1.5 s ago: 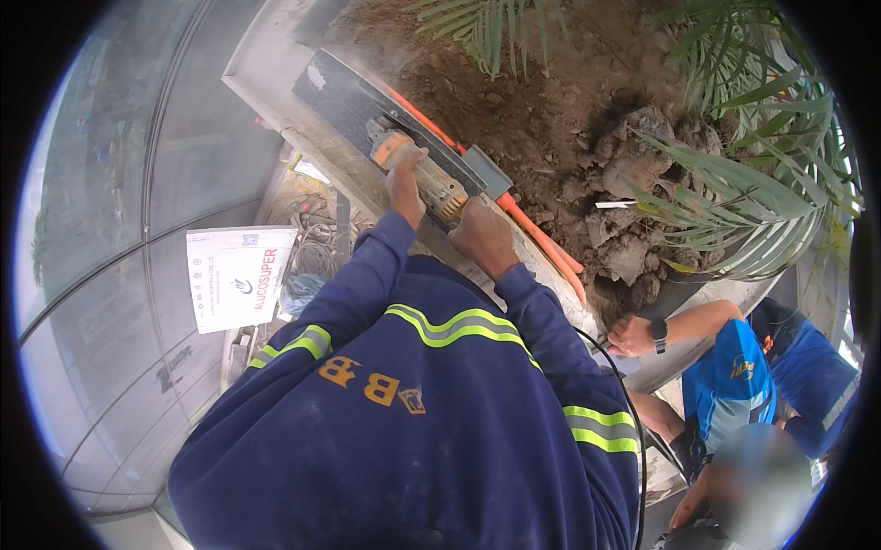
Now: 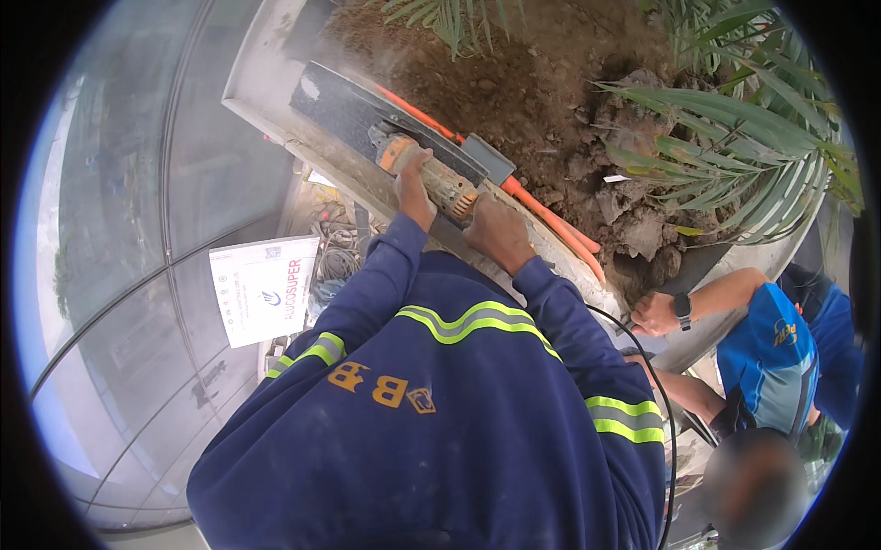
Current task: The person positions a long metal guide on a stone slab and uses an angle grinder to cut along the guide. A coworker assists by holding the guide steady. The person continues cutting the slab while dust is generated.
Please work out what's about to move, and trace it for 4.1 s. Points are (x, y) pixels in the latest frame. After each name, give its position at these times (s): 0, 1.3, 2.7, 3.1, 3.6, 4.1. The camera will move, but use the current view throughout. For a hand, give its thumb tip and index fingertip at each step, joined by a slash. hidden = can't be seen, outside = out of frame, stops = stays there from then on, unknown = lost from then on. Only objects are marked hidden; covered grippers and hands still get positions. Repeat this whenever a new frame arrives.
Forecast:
left hand: (423, 152)/(426, 153) (426, 153)/(429, 151) (435, 161)/(433, 157) stops
right hand: (474, 224)/(484, 211) (476, 224)/(487, 214) (480, 228)/(493, 221) stops

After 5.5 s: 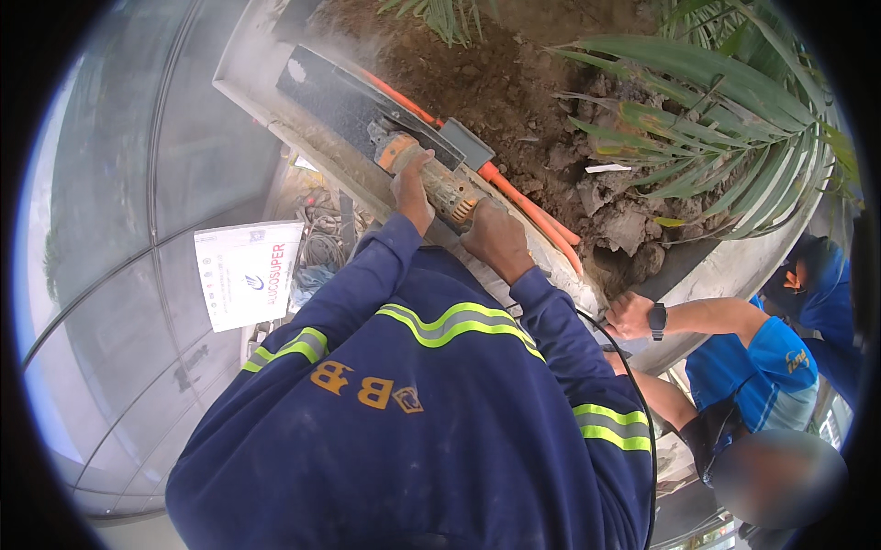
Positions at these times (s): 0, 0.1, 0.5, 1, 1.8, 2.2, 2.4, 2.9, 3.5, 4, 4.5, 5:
orange angle grinder: (427, 176) (427, 172) (426, 172) (432, 177) (435, 179) (434, 181) (435, 181) (437, 183) (440, 188) (439, 186) (442, 186) (445, 191)
left hand: (427, 152)/(425, 150) (425, 149)/(423, 146) (425, 149)/(424, 149) (431, 154)/(428, 152) (433, 158)/(431, 155) (433, 158)/(430, 153) (439, 169)/(433, 158) (437, 164)/(433, 156) (446, 170)/(440, 160) (440, 162)/(438, 160) (442, 165)/(442, 165) (445, 167)/(446, 167)
right hand: (470, 227)/(483, 219) (464, 221)/(480, 212) (465, 224)/(481, 216) (472, 231)/(485, 221) (472, 235)/(488, 224) (475, 237)/(487, 224) (463, 235)/(489, 228) (458, 236)/(491, 228) (483, 242)/(493, 230) (483, 241)/(494, 229) (465, 241)/(497, 234) (488, 246)/(498, 234)

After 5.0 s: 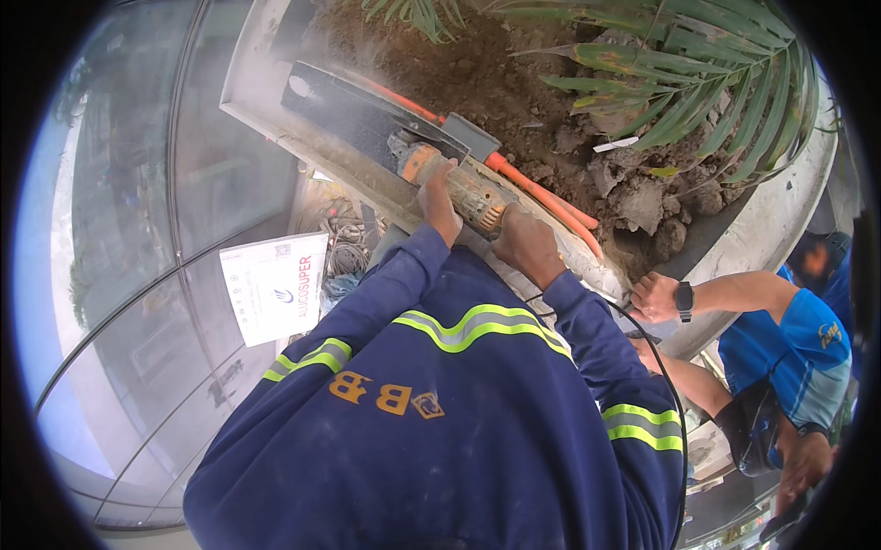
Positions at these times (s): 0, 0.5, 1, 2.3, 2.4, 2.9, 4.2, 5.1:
orange angle grinder: (453, 184) (453, 182) (459, 190) (459, 192) (465, 195) (463, 188) (466, 193) (470, 193)
left hand: (449, 159)/(452, 160) (451, 161)/(452, 159) (455, 164)/(457, 166) (459, 172)/(456, 166) (458, 174)/(458, 168) (455, 167)/(458, 165) (469, 182)/(465, 168) (464, 170)/(466, 166)
right hand: (502, 236)/(512, 223) (503, 236)/(513, 223) (495, 241)/(518, 230) (499, 240)/(517, 230) (507, 247)/(522, 234) (506, 242)/(519, 228) (509, 246)/(522, 233) (508, 246)/(526, 235)

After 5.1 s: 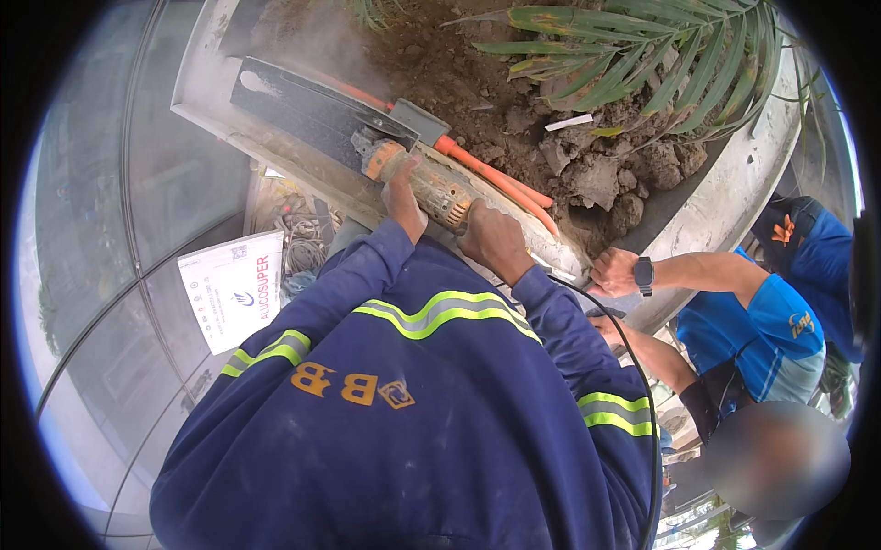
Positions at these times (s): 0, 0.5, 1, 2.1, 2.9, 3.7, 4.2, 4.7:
left hand: (413, 159)/(415, 155) (415, 161)/(415, 157) (419, 163)/(419, 157) (422, 164)/(424, 160) (430, 177)/(425, 163) (426, 165)/(426, 164) stops
right hand: (461, 232)/(479, 220) (470, 232)/(481, 223) (471, 236)/(483, 225) (475, 237)/(488, 230) (474, 238)/(488, 228) (481, 241)/(490, 230) stops

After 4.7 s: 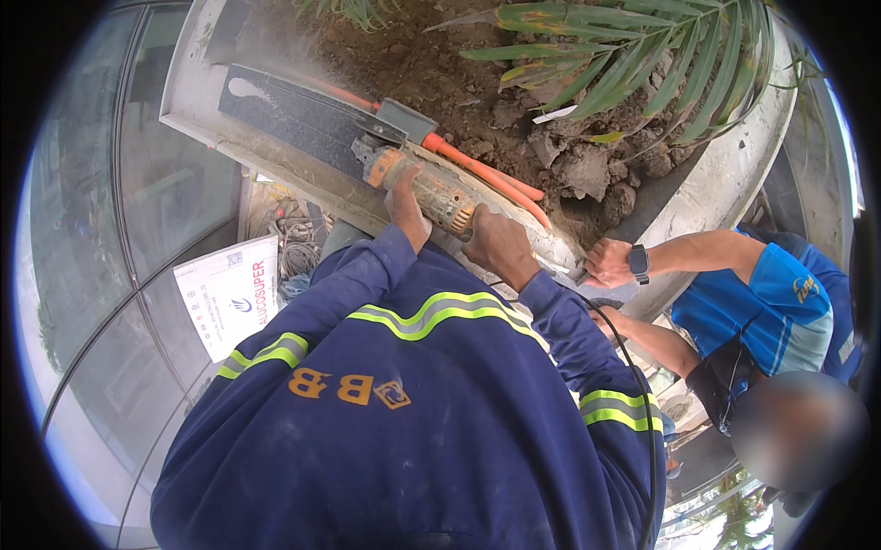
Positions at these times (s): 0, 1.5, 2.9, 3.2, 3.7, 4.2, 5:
orange angle grinder: (423, 188) (339, 164) (295, 189) (287, 195) (282, 194) (275, 190) (283, 175)
thin stone offcut strip: hidden hidden hidden hidden (303, 94) (351, 55) (424, 36)
left hand: (415, 164)/(416, 161) (325, 146)/(339, 137) (272, 175)/(288, 162) (262, 178)/(277, 164) (260, 179)/(276, 164) (257, 174)/(271, 159) (262, 154)/(285, 145)
right hand: (474, 237)/(484, 225) (403, 188)/(428, 178) (400, 102)/(426, 106) (351, 42)/(374, 42) (389, 39)/(406, 33) (396, 74)/(405, 59) (420, 207)/(432, 177)

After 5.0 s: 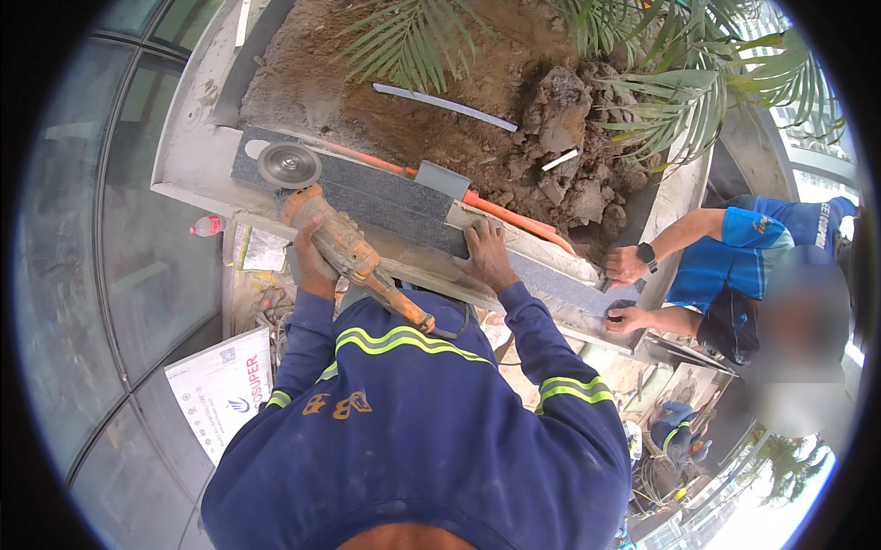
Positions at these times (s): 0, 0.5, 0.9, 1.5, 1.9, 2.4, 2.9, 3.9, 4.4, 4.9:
orange angle grinder: (337, 239) (387, 226) (413, 244) (357, 241) (390, 237) (425, 227) (431, 228) (425, 230) (427, 235) (429, 236)
left hand: (315, 216)/(332, 209) (370, 199)/(377, 195) (403, 221)/(406, 217) (351, 220)/(362, 215) (385, 211)/(392, 207) (430, 208)/(431, 204) (429, 207)/(433, 204) (431, 215)/(430, 212) (432, 215)/(430, 211) (437, 219)/(434, 213)
right hand: (457, 261)/(467, 231) (442, 263)/(456, 238) (455, 275)/(472, 242) (444, 245)/(459, 214) (441, 266)/(463, 237) (437, 284)/(458, 271) (443, 284)/(461, 268) (441, 287)/(455, 272) (450, 292)/(459, 278) (448, 292)/(459, 276)

